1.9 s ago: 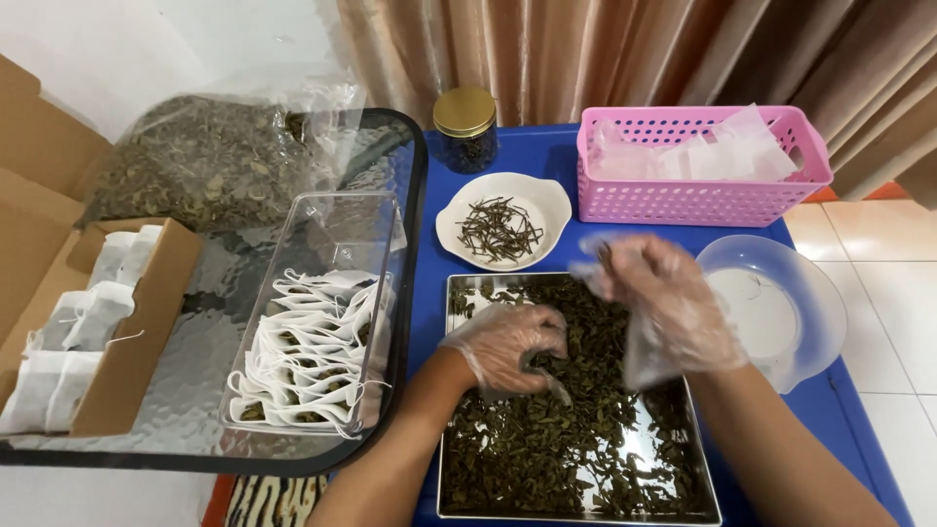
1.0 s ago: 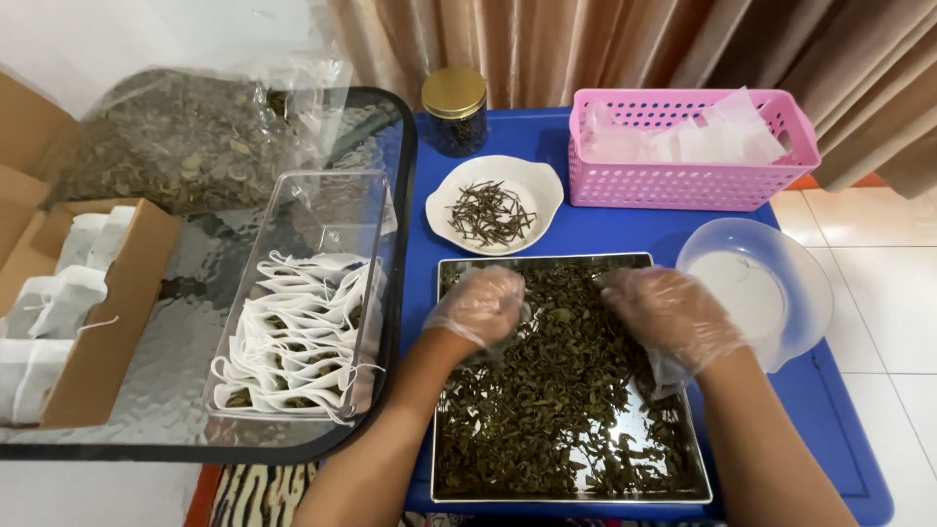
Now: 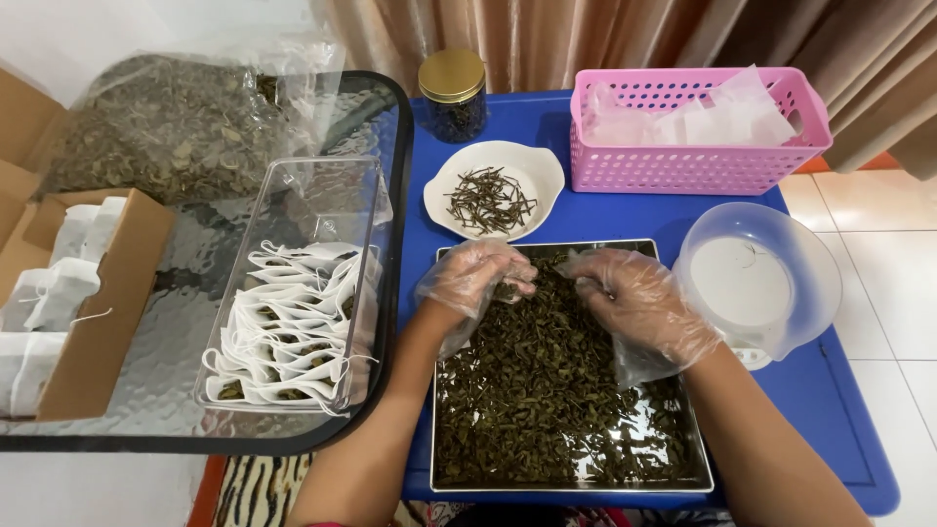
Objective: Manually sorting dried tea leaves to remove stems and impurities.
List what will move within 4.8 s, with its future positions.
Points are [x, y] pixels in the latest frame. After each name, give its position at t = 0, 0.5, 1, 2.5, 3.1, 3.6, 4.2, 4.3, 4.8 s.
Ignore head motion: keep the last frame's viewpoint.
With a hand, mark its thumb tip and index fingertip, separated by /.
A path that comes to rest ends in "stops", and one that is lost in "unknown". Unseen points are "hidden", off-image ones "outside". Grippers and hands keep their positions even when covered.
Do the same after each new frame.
thin dark tea stem: hidden hidden hidden hidden [556, 278] [556, 282] [552, 284] [551, 285] [546, 299]
left hand: [534, 256]/[537, 259] [554, 373]/[560, 275] [532, 310]/[521, 301] [530, 299]/[533, 311] [537, 280]/[530, 268] [543, 288]/[540, 270] [543, 292]/[544, 277] [544, 293]/[545, 279] [543, 299]/[542, 308]
right hand: [579, 290]/[565, 279] [564, 382]/[540, 299] [575, 282]/[567, 263] [557, 294]/[558, 293] [574, 291]/[556, 260] [566, 285]/[545, 281] [556, 282]/[553, 272] [553, 294]/[547, 278] [552, 299]/[547, 294]

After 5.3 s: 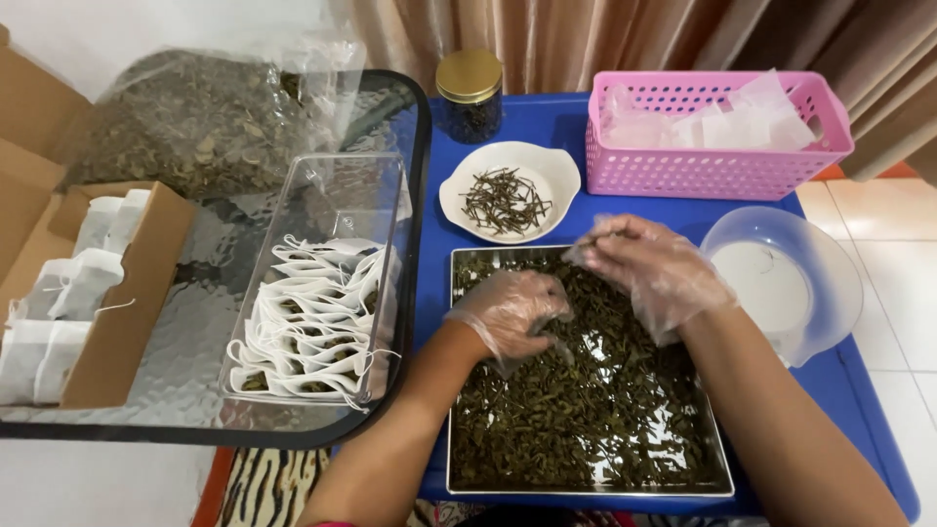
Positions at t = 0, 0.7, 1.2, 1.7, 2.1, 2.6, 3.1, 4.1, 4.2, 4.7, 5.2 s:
left hand: [555, 336]/[560, 317] [538, 313]/[550, 317] [531, 301]/[561, 294] [551, 288]/[555, 272] [542, 280]/[545, 265] [530, 322]/[562, 316] [533, 326]/[545, 319] [540, 323]/[552, 317] [546, 311]/[565, 296] [542, 304]/[576, 282] [536, 311]/[566, 309]
right hand: [598, 243]/[590, 231] [596, 213]/[579, 193] [612, 325]/[599, 303] [589, 313]/[571, 294] [583, 328]/[572, 314] [615, 292]/[595, 268] [639, 280]/[617, 259] [598, 310]/[583, 284] [595, 314]/[581, 288] [596, 290]/[577, 275] [577, 343]/[575, 323]

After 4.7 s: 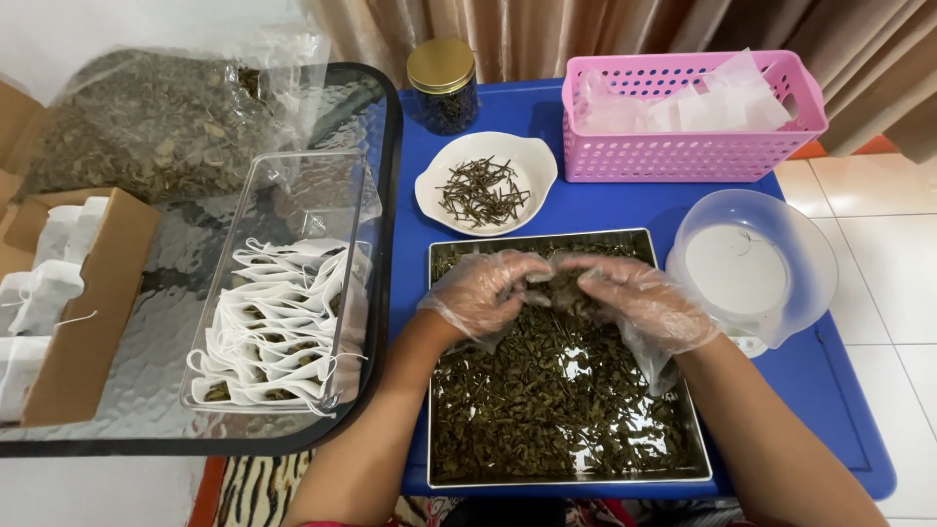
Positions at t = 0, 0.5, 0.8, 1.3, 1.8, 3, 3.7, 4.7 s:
dried tea leaf with stalk: hidden hidden hidden hidden [526, 281] [522, 276] [536, 300] [552, 286]
left hand: [517, 295]/[550, 272] [512, 303]/[542, 300] [523, 293]/[515, 297] [525, 307]/[513, 310] [529, 296]/[531, 285] [529, 292]/[522, 268] [541, 315]/[540, 296] [541, 298]/[537, 276]
right hand: [570, 280]/[552, 264] [553, 333]/[551, 313] [561, 334]/[551, 323] [572, 297]/[549, 265] [574, 283]/[550, 276] [590, 273]/[572, 271] [536, 326]/[541, 309] [571, 289]/[570, 276]

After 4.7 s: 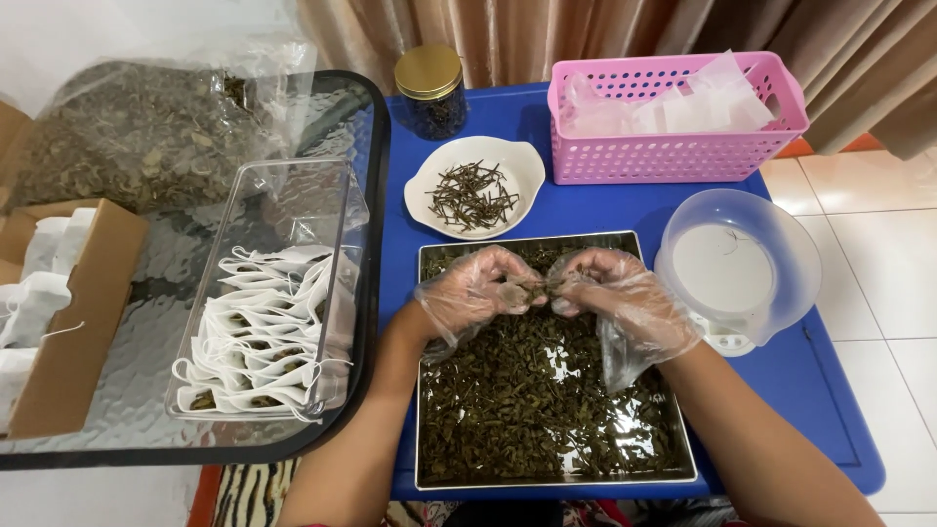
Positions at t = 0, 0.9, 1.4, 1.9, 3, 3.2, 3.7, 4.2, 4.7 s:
dried tea leaf with stalk: [539, 288] [587, 261] hidden hidden hidden hidden hidden hidden hidden
left hand: [528, 300]/[525, 279] [536, 336]/[546, 314] [517, 311]/[523, 308] [516, 314]/[519, 305] [509, 308]/[515, 305] [512, 312]/[515, 308] [528, 315]/[546, 303] [541, 314]/[546, 307] [533, 298]/[535, 303]
right hand: [558, 291]/[557, 278] [600, 258]/[597, 240] [593, 267]/[586, 261] [555, 350]/[553, 343] [602, 338]/[600, 339] [596, 359]/[608, 352] [554, 323]/[552, 329] [559, 310]/[556, 326] [573, 298]/[559, 305]

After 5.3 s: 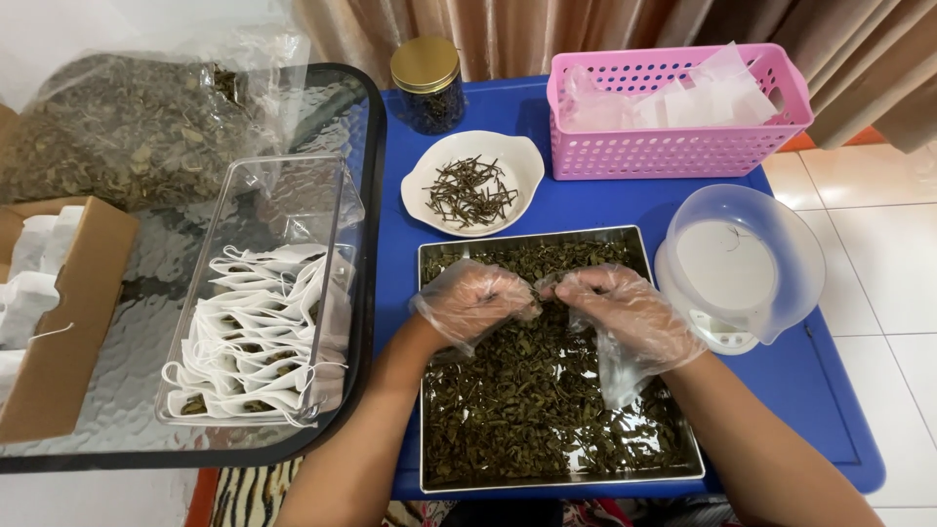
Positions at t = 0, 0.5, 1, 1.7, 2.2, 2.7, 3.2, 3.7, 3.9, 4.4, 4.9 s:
thin dark tea stem: [549, 291] [562, 288] [541, 223] hidden hidden hidden hidden hidden hidden hidden hidden
left hand: [525, 274]/[515, 299] [537, 303]/[523, 316] [511, 321]/[511, 314] [512, 317]/[510, 305] [503, 298]/[512, 313] [516, 304]/[514, 308] [519, 295]/[517, 310] [512, 305]/[503, 310] [514, 302]/[501, 313] [518, 290]/[509, 317] [519, 290]/[508, 316]
right hand: [545, 283]/[543, 300] [572, 280]/[567, 292] [534, 197]/[542, 251] [520, 207]/[519, 190] [610, 371]/[589, 347] [552, 362]/[546, 341] [595, 280]/[566, 239] [574, 291]/[565, 286] [568, 306]/[556, 297] [566, 282]/[568, 293] [576, 282]/[571, 290]

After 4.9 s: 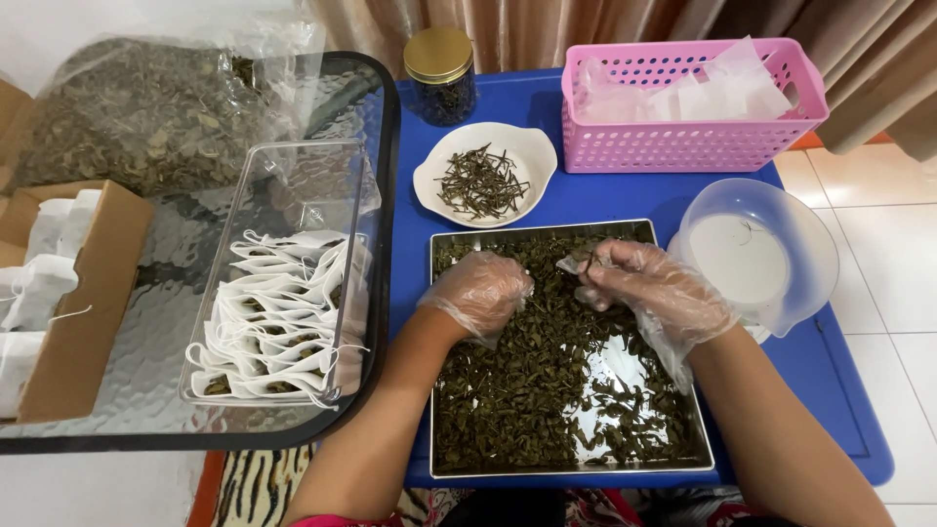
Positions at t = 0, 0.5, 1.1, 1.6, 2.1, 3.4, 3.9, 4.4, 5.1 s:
thin dark tea stem: [589, 263] [565, 274] hidden hidden hidden hidden hidden hidden hidden
left hand: [530, 279]/[518, 305] [532, 292]/[564, 238] [543, 312]/[549, 295] [528, 304]/[541, 289] [519, 305]/[523, 297] [517, 308]/[513, 301] [518, 307]/[516, 299] [519, 309]/[518, 298] [551, 302]/[568, 273]
right hand: [588, 271]/[583, 279] [580, 288]/[566, 286] [589, 279]/[560, 256] [592, 279]/[575, 279] [587, 300]/[580, 291] [586, 271]/[568, 252] [569, 298]/[565, 278] [574, 280]/[568, 283] [566, 286]/[561, 306]

